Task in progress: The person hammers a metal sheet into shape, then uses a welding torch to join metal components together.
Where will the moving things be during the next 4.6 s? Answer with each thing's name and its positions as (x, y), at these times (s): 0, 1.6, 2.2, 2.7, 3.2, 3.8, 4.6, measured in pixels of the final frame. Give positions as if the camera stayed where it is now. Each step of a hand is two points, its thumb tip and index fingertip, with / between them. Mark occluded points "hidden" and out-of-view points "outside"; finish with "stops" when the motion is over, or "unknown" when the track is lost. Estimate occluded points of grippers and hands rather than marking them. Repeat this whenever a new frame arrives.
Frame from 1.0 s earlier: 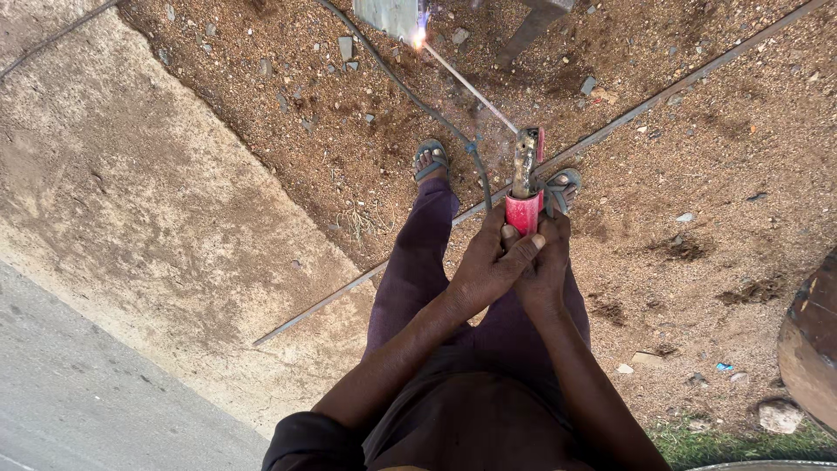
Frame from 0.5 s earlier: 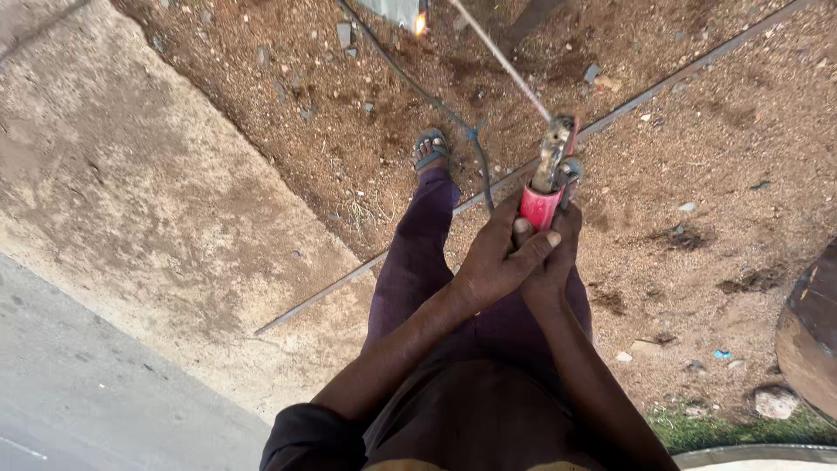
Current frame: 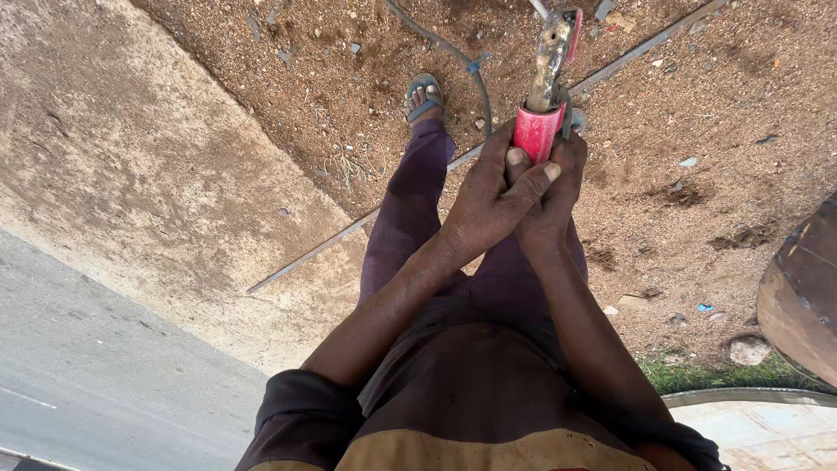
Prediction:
red-handled welding electrode holder: (538, 128) (714, 79) (674, 134) (543, 222) (523, 259) (538, 157) (421, 70)
right hand: (516, 152)/(534, 140) (667, 93)/(677, 93) (648, 135)/(657, 138) (534, 212)/(543, 218) (504, 250)/(516, 253) (531, 150)/(538, 159) outside

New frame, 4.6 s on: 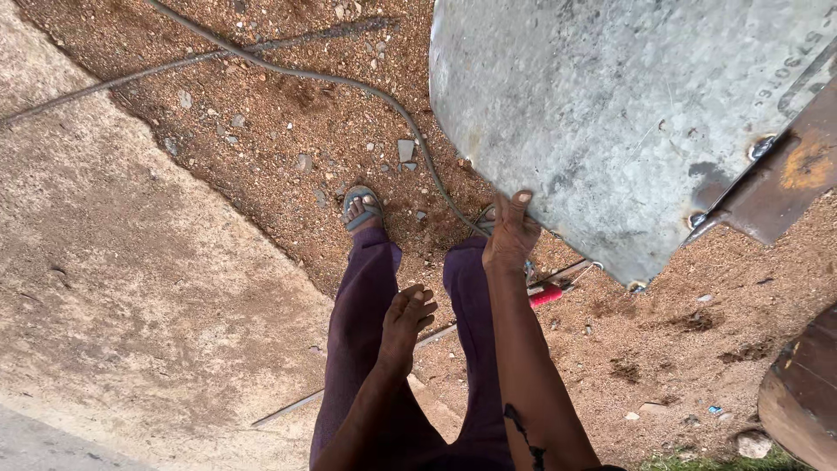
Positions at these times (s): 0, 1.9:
galvanized metal sheet: (615, 111) outside
left hand: (418, 292)/(422, 287) (453, 72)/(444, 71)

